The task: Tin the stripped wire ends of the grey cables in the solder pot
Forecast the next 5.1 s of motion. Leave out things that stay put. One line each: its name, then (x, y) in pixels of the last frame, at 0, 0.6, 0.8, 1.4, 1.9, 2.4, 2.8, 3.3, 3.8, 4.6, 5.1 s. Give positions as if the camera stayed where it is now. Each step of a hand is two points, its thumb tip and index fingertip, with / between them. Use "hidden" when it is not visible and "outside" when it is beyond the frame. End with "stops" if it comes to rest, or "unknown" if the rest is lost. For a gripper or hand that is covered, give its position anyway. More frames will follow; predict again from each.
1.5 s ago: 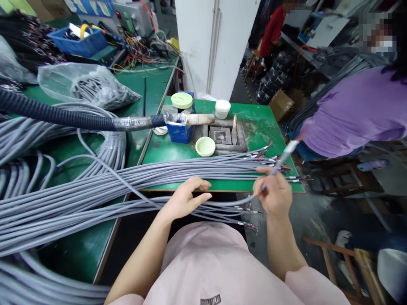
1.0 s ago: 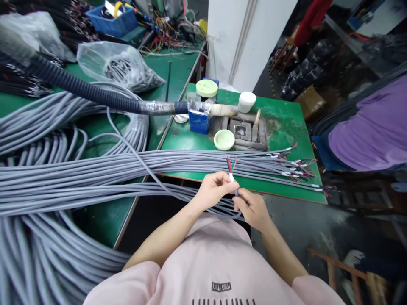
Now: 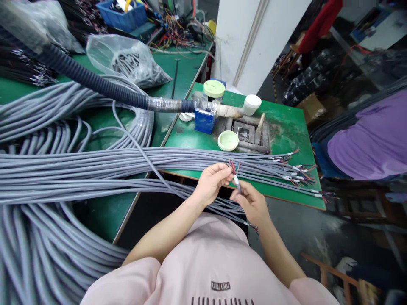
grey cable with stripped wire ends: (239, 189) (255, 185) (254, 183) (254, 172) (250, 169) (260, 160) (256, 160) (255, 159) (256, 159) (259, 161) (262, 163)
left hand: (234, 169)/(229, 174) (241, 173)/(237, 176) (239, 172)/(235, 174) (220, 165)/(219, 162) stops
right hand: (236, 194)/(232, 183) (243, 176)/(239, 179) (242, 173)/(240, 178) (236, 140)/(241, 146) (230, 141)/(231, 145) (251, 129)/(256, 135) (252, 131)/(253, 135) (251, 133)/(251, 135) (252, 132)/(252, 135) (253, 135)/(255, 138) (254, 139)/(257, 141)

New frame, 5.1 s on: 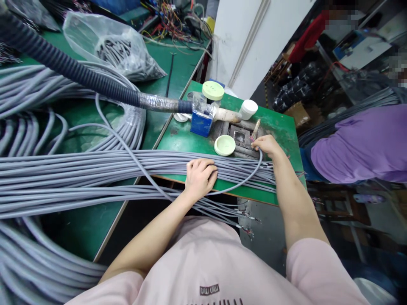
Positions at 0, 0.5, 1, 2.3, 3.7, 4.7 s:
grey cable with stripped wire ends: (256, 169) (268, 178) (253, 194) (247, 195) (250, 196) (250, 199)
left hand: (216, 171)/(217, 170) (217, 171)/(217, 171) (232, 176)/(230, 173) (237, 170)/(231, 174) (234, 176)/(231, 178) (242, 179)/(236, 177)
right hand: (250, 144)/(253, 146) (261, 149)/(262, 153) (248, 168)/(249, 175) (242, 172)/(242, 178) (245, 170)/(246, 179) (246, 173)/(245, 179)

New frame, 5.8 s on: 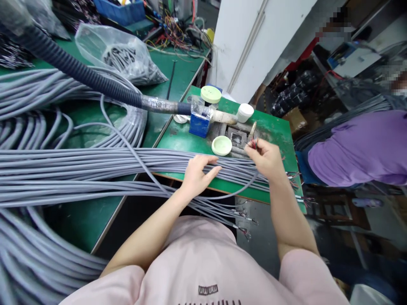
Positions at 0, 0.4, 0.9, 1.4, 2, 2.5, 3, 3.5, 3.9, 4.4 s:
grey cable with stripped wire ends: (254, 179) (242, 172) (251, 166) (251, 164) (254, 164) (252, 165) (254, 164) (253, 167) (243, 183) (242, 187)
left hand: (221, 168)/(218, 162) (213, 169)/(211, 160) (213, 169)/(211, 159) (212, 169)/(211, 159) (213, 169)/(211, 159) (213, 169)/(211, 158) (212, 169)/(211, 158) (212, 168)/(212, 158) (218, 164)/(216, 157) (229, 170)/(224, 174)
right hand: (243, 148)/(245, 153) (221, 143)/(221, 145) (238, 135)/(238, 137) (242, 139)/(242, 140) (244, 139)/(248, 143) (243, 141)/(243, 143) (247, 138)/(252, 143) (242, 139)/(248, 142) (229, 158)/(232, 163) (230, 159)/(231, 162)

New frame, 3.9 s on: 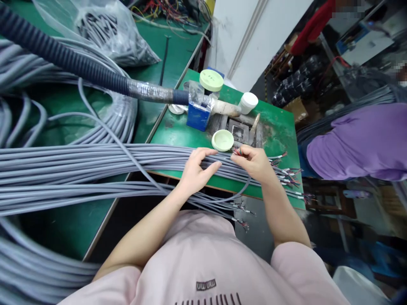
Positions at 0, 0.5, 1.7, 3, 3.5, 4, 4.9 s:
grey cable with stripped wire ends: (247, 184) (246, 189) (247, 171) (254, 160) (260, 170) (266, 194) (250, 197)
left hand: (220, 163)/(218, 155) (232, 171)/(227, 174) (212, 166)/(213, 162) (212, 166)/(214, 161) unknown
right hand: (231, 156)/(235, 162) (233, 159)/(235, 161) (226, 141)/(226, 145) (247, 137)/(248, 139) (254, 139)/(258, 144) (269, 167)/(263, 152) (248, 183)/(246, 160)

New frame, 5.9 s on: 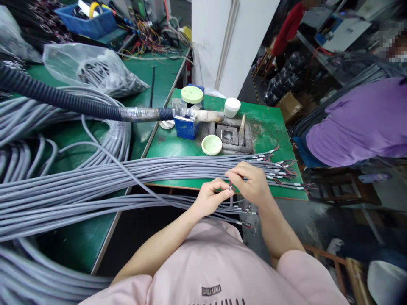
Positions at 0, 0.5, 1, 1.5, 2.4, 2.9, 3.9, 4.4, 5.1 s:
grey cable with stripped wire ends: (231, 202) (226, 206) (215, 205) (217, 195) (224, 160) (231, 151) (221, 140) (234, 190) (236, 207)
left hand: (234, 190)/(232, 193) (230, 194)/(230, 199) (212, 182)/(218, 191) (210, 168)/(216, 170) (212, 191)/(222, 186) (207, 186)/(214, 174) (201, 163)/(204, 157) (230, 178)/(234, 180) (231, 187)/(231, 188)
right hand: (228, 173)/(228, 182) (233, 180)/(226, 176) (241, 154)/(242, 163) (220, 185)/(208, 186) (215, 139)/(215, 137) (229, 124)/(228, 124) (235, 117)/(235, 121) (239, 196)/(230, 196) (241, 209)/(229, 208)

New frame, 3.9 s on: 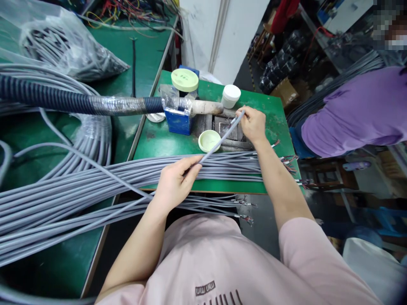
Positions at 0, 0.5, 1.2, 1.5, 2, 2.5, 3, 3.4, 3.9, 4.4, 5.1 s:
grey cable with stripped wire ends: (223, 139) (241, 201) (243, 219) (242, 220) (241, 229) (239, 204) hidden hidden hidden hidden hidden
grey cable with stripped wire ends: hidden hidden hidden hidden hidden (231, 219) (266, 195) (238, 206) (242, 204) (240, 206) (248, 206)
left hand: (201, 168)/(204, 160) (236, 187)/(238, 186) (236, 197)/(235, 194) (234, 196)/(230, 201) (240, 197)/(229, 205) (231, 186)/(233, 181) (241, 203)/(242, 202) (242, 193)/(238, 190) (235, 186)/(231, 181) (229, 181)/(230, 178) (244, 189)/(240, 190)
right hand: (237, 110)/(236, 115) (243, 203)/(234, 205) (247, 217)/(234, 218) (244, 217)/(232, 218) (243, 222)/(230, 223) (259, 228)/(253, 223) (287, 191)/(274, 184) (238, 214)/(228, 206) (240, 209)/(229, 208) (238, 210)/(228, 212) (239, 189)/(241, 179)

